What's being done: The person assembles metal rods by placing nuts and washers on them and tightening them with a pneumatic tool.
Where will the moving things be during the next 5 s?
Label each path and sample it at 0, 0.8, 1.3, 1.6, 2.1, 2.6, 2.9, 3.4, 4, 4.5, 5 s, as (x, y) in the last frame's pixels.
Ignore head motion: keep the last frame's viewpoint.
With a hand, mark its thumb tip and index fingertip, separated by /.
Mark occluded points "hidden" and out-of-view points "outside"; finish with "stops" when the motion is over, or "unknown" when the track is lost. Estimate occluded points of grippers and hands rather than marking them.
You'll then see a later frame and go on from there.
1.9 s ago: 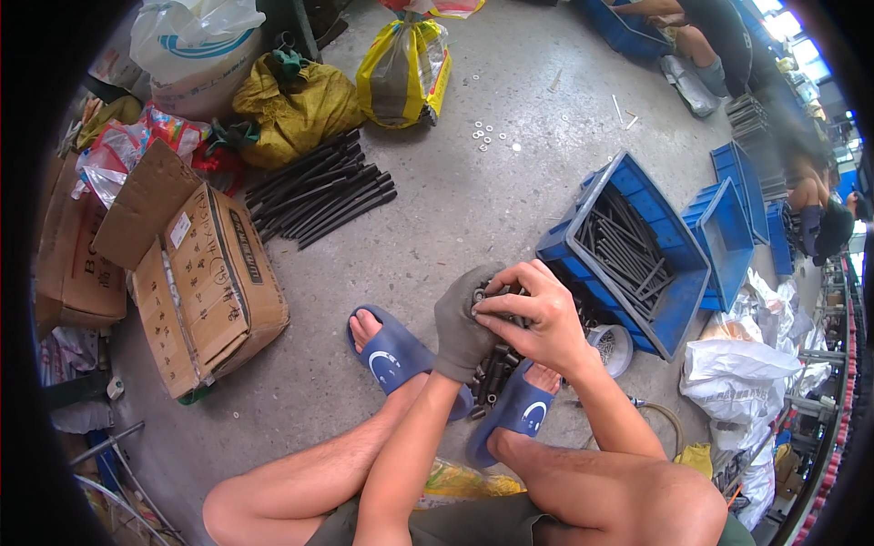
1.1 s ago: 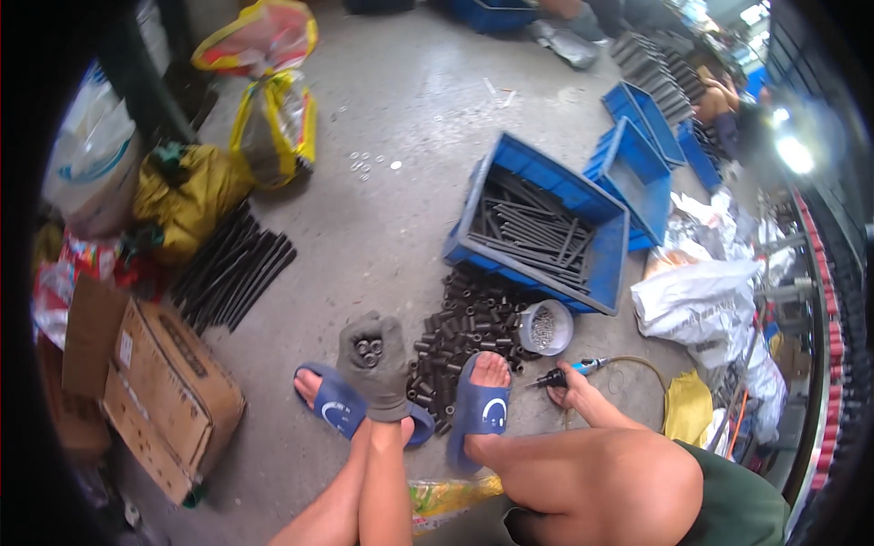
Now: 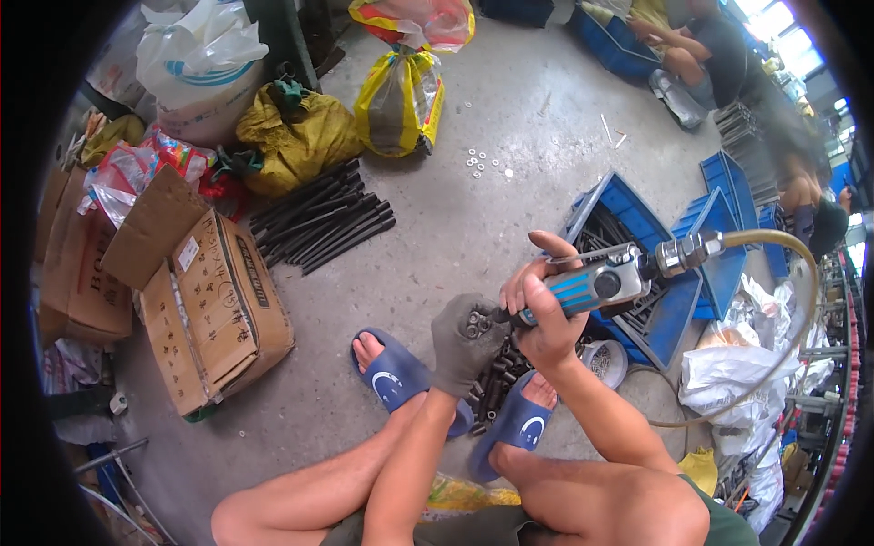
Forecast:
blue and silver pneumatic screwdriver: (587, 287) (570, 290) (576, 271) (583, 271) (611, 301) (580, 317) (574, 289) (582, 291) (593, 294) (597, 286) (591, 315)
bundle of three black metal rods: (478, 324) (488, 313) (501, 308) (498, 313) (492, 328) (495, 323) (499, 318) (490, 313) (493, 323) (495, 316) (504, 320)
left hand: (503, 323)/(489, 313) (514, 308)/(500, 304) (522, 305)/(512, 299) (521, 312)/(506, 310) (519, 329)/(502, 325) (525, 320)/(517, 304) (524, 313)/(516, 300) (526, 301)/(511, 291) (519, 320)/(502, 319) (522, 311)/(504, 313) (532, 314)/(524, 301)
right hand: (531, 282)/(534, 241) (508, 288)/(518, 268) (514, 281)/(520, 254) (520, 283)/(522, 246) (547, 300)/(554, 269) (516, 314)/(523, 291) (510, 293)/(518, 264) (519, 293)/(521, 246) (532, 297)/(541, 275) (541, 290)/(544, 251) (530, 313)/(542, 287)

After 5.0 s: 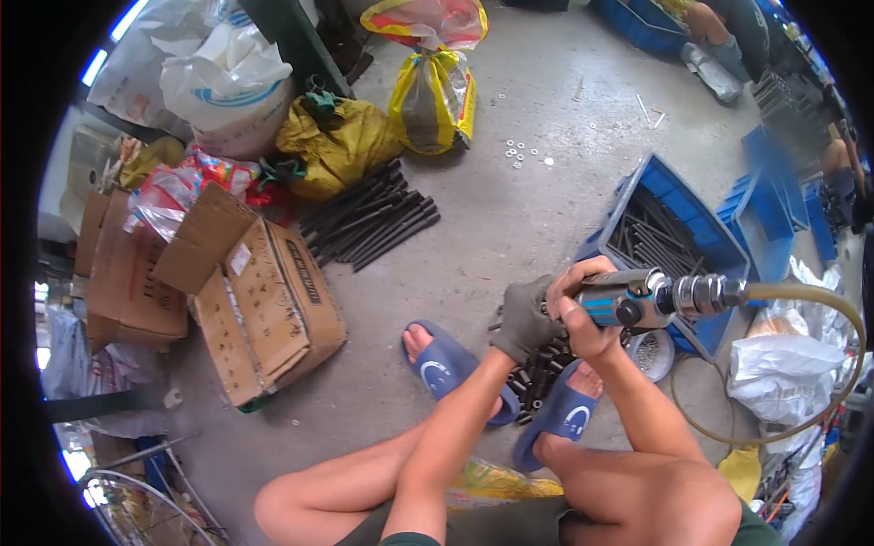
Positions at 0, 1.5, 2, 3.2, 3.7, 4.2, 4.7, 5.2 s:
blue and silver pneumatic screwdriver: (615, 302) (725, 373) (689, 414) (643, 420) stops
bundle of three black metal rods: (545, 308) (371, 187) hidden hidden hidden hidden hidden hidden
bundle of three black metal rods: hidden hidden hidden (667, 229) (600, 267) (482, 289) (468, 290) (479, 290)
handful of short black sleeves: hidden hidden hidden hidden hidden (553, 326) (522, 354) (507, 358)
left hand: (572, 301)/(565, 289) (370, 200)/(340, 178) (528, 313)/(528, 284) (516, 294)/(512, 280) (603, 289)/(602, 267) (494, 289)/(496, 287) (486, 288)/(486, 281) (492, 288)/(491, 279)
right hand: (562, 301)/(574, 275) (629, 499)/(625, 469) (641, 461)/(645, 454) (668, 224)/(671, 218) (606, 276)/(620, 244) (558, 349)/(554, 338) (527, 362)/(525, 351) (521, 378)/(512, 368)

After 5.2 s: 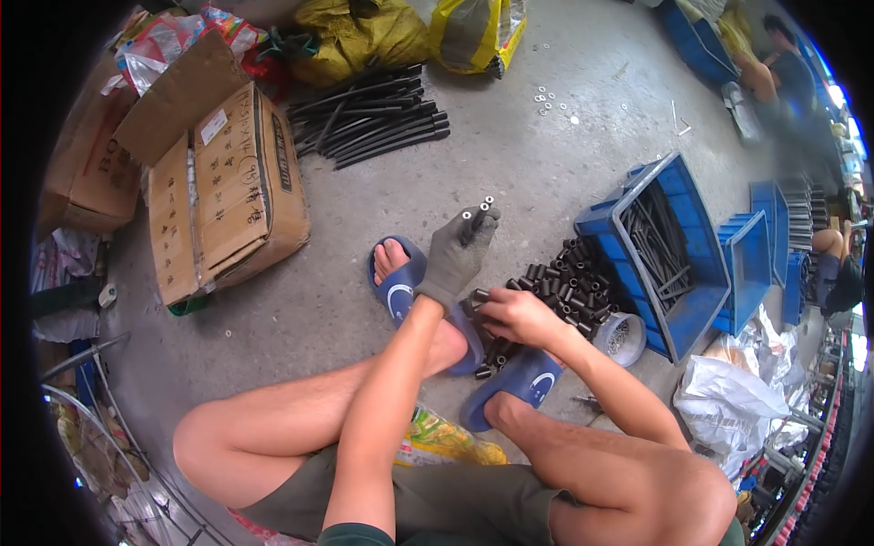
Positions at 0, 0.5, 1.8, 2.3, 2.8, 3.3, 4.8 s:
bundle of three black metal rods: (475, 221) (472, 221) (490, 236) (489, 240) (480, 236) (482, 235) (494, 248)
handful of short black sleeves: (482, 303) (493, 266) (551, 228) (549, 230) (543, 235) (550, 222) (507, 250)
left hand: (490, 222)/(491, 213) (487, 225)/(487, 214) (488, 248)/(497, 225) (480, 248)/(495, 228) (488, 252)/(497, 236) (488, 246)/(491, 228) (494, 252)/(506, 236)
right hand: (491, 329)/(485, 315) (493, 275)/(494, 261) (539, 234)/(542, 213) (541, 240)/(536, 216) (528, 245)/(534, 222) (545, 235)/(542, 214) (513, 266)/(515, 243)

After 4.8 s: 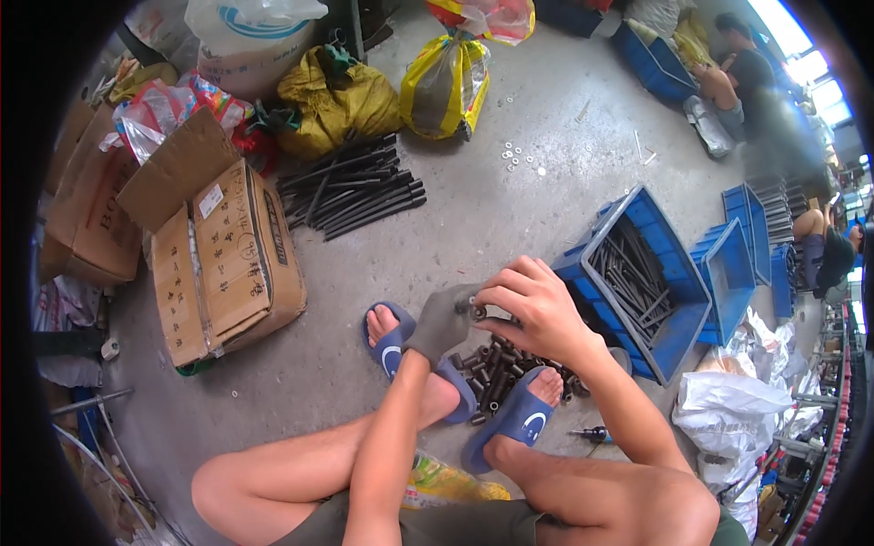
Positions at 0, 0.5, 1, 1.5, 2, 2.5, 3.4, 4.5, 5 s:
bundle of three black metal rods: (472, 307) (470, 304) (451, 303) (431, 303) (447, 309) (496, 321) (502, 316) (511, 317) (504, 322)
handful of short black sleeves: (481, 310) (480, 303) (455, 303) (431, 302) (448, 308) (496, 321) (502, 316) hidden (504, 322)
small silver fasteners: hidden hidden hidden hidden (613, 374) (595, 342) (527, 300) hidden (504, 322)
left hand: (474, 308)/(484, 293) (472, 310)/(478, 296) (418, 303)/(411, 262) (462, 294)/(451, 290) (480, 295)/(471, 297) (517, 315)/(514, 300) (525, 317)/(518, 295) stops
right hand: (489, 324)/(487, 303) (485, 315)/(482, 292) (426, 327)/(429, 285) (586, 374)/(592, 366) (614, 375)/(613, 371) (594, 343)/(589, 341) (526, 305)/(526, 297) (488, 331)/(496, 306) (527, 300)/(528, 295)

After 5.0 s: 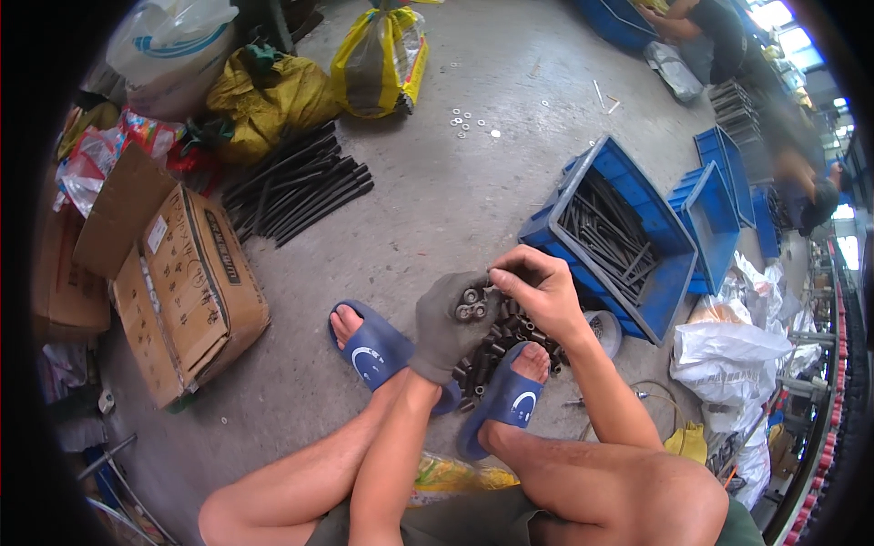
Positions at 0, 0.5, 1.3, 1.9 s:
blue and silver pneumatic screwdriver: (579, 401) (591, 404) (610, 407) (720, 308)
bundle of three black metal rods: (471, 304) (446, 305) (419, 305) (449, 298)
handful of short black sleeves: (471, 304) (446, 305) (419, 305) (449, 298)
small silver fasteners: (471, 304) (446, 305) (419, 305) (449, 298)
left hand: (494, 299)/(486, 278) (480, 298)/(468, 263) (453, 287)/(441, 285) (482, 283)/(468, 280)
right hand: (491, 278)/(492, 272) (509, 286)/(509, 263) (608, 389)/(605, 394) (699, 292)/(723, 283)

